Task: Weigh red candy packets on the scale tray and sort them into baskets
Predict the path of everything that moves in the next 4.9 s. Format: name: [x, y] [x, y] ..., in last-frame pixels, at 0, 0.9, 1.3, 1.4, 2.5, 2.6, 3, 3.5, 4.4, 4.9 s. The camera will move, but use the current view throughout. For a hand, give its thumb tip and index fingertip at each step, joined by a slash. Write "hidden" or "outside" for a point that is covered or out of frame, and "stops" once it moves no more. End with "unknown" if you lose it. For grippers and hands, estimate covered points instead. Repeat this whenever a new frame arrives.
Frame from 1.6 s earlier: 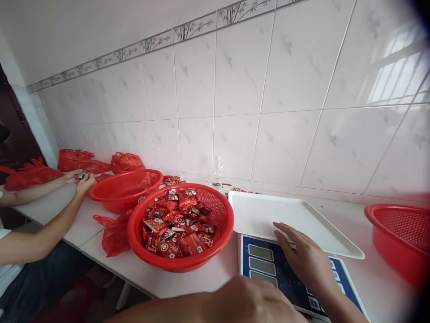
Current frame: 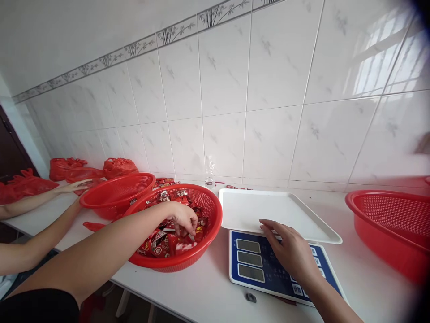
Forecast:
red and yellow candy packet: hidden [202, 184] [247, 209] [248, 205] stops
orange-red candy packet: hidden hidden hidden hidden hidden hidden [208, 184] [260, 221] stops
left hand: [198, 237]/[193, 233] [208, 189]/[209, 188] [243, 218]/[250, 204] [239, 212]/[245, 203] [204, 242]/[211, 230] unknown
right hand: [264, 226]/[259, 224] [264, 226]/[259, 224] [265, 226]/[258, 223] [265, 226]/[258, 223] [264, 226]/[258, 224] [264, 227]/[258, 224] [264, 226]/[258, 224] [264, 225]/[257, 225] [264, 226]/[258, 225] [274, 222]/[267, 220]

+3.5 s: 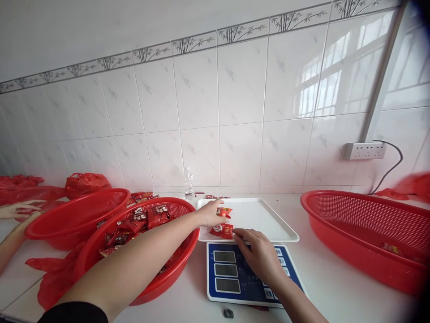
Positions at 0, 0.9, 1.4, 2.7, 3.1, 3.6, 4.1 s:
dark red printed packet: hidden hidden hidden [244, 222] [249, 218] [253, 215] [251, 215]
left hand: [228, 223]/[225, 205] [183, 241]/[186, 235] [180, 253]/[186, 248] [235, 214]/[234, 208] [217, 221]/[218, 218] [238, 212]/[231, 216] [230, 224]/[225, 216]
right hand: [236, 234]/[231, 234] [237, 235]/[231, 234] [244, 230]/[238, 228] [249, 225]/[246, 222] [254, 223]/[251, 217] [255, 221]/[254, 212] [255, 221]/[253, 212]

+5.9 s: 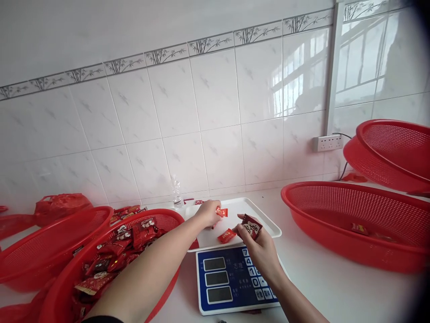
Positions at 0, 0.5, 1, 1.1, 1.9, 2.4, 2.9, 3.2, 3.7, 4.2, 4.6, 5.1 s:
red and yellow candy packet: [222, 213] [149, 186] hidden hidden hidden hidden hidden hidden hidden hidden hidden hidden
orange-red candy packet: [227, 236] [227, 236] [227, 236] [227, 236] [227, 235] [207, 219] [188, 207] [115, 202] hidden hidden hidden hidden
red packet with white emblem: [194, 244] [194, 244] [194, 244] [194, 244] hidden hidden [186, 209] [112, 204] hidden hidden hidden hidden
dark red printed packet: [251, 226] [253, 226] [251, 231] [250, 229] [255, 227] [255, 228] [254, 228] [252, 230] [240, 240] [225, 250] [169, 247] hidden
left hand: [220, 219]/[221, 212] [154, 189]/[150, 186] [86, 218]/[77, 215] [114, 212]/[110, 205] [237, 239]/[219, 220] [227, 229]/[229, 232] [185, 210]/[195, 209] [114, 205]/[122, 201] [167, 233]/[171, 227] [220, 243]/[223, 246] [168, 254]/[166, 255] [156, 298]/[171, 262]
right hand: [239, 223]/[236, 217] [239, 223]/[238, 217] [235, 226]/[235, 221] [236, 227]/[236, 221] [241, 224]/[240, 216] [240, 224]/[239, 218] [238, 224]/[239, 218] [236, 227]/[237, 220] [225, 240]/[229, 225] [221, 253]/[225, 220] [226, 241]/[226, 219] [225, 240]/[224, 220]

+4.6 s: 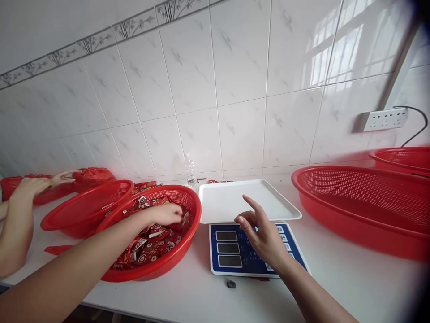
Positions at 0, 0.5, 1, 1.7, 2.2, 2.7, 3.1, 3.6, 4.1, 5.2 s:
red and white candy packet: hidden hidden [176, 214] [207, 199] stops
large red candy packet: hidden hidden hidden hidden hidden hidden hidden hidden [206, 175] [215, 208]
left hand: [183, 223]/[181, 224] [174, 256]/[185, 230] [177, 220]/[179, 213] [225, 188]/[221, 190] [242, 291]/[250, 298] [240, 281]/[247, 284] [235, 272]/[243, 276] [237, 280]/[238, 283] [233, 269]/[238, 275] [233, 261]/[238, 267]
right hand: [241, 217]/[242, 197] [240, 216]/[239, 198] [240, 216]/[238, 200] [243, 213]/[239, 200] [247, 205]/[246, 196] [206, 211]/[206, 198] [204, 203]/[198, 187] [172, 239]/[176, 236] [211, 179]/[214, 181] [220, 189]/[222, 188]

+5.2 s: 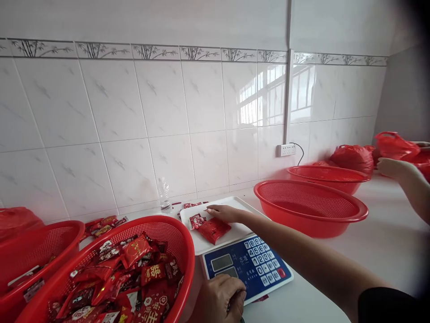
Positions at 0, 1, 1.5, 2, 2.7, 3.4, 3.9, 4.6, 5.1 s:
red and white candy packet: [197, 221] [197, 221] [197, 221] [197, 221] [197, 221] [194, 220] [253, 191] hidden hidden
red and white candy packet: [211, 217] [211, 217] [211, 217] [211, 217] [211, 217] [237, 202] [256, 191] hidden hidden
large red candy packet: [214, 230] [214, 230] [214, 230] [207, 228] [281, 207] hidden hidden hidden hidden
left hand: [240, 290]/[246, 295] [236, 288]/[244, 292] [233, 285]/[241, 289] [233, 285]/[240, 289] [240, 292]/[247, 297] [237, 287]/[244, 293] [236, 287]/[245, 292] [234, 286]/[242, 287] [230, 286]/[234, 275]
right hand: [206, 211]/[205, 210] [276, 208]/[275, 201] [259, 214]/[254, 200] [209, 236]/[206, 211] [274, 202]/[273, 193] [190, 224]/[190, 218] [248, 186]/[252, 192] [190, 236]/[182, 227] outside/[151, 290]

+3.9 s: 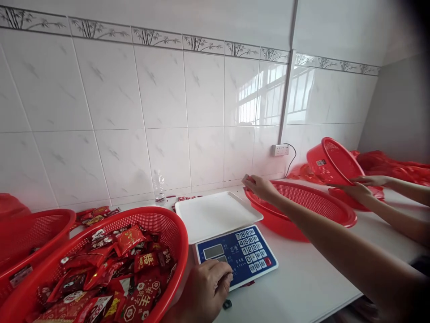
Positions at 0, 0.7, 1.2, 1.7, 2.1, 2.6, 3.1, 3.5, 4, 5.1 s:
red patterned candy packets: hidden hidden hidden [134, 265] [185, 207] [193, 216] stops
red patterned candy packet: hidden hidden hidden hidden [203, 212] [220, 210] [217, 213] [215, 216] [212, 219] hidden
left hand: [227, 274]/[234, 279] [225, 273]/[232, 274] [222, 273]/[225, 263] [222, 270]/[227, 275] stops
right hand: [242, 181]/[246, 188] [185, 226]/[177, 218] [160, 307]/[144, 278] [149, 270]/[150, 260] [191, 210]/[194, 209] [206, 200]/[206, 199] [206, 213]/[200, 205] [202, 221]/[194, 210] [165, 275]/[163, 265] [167, 226]/[174, 220]

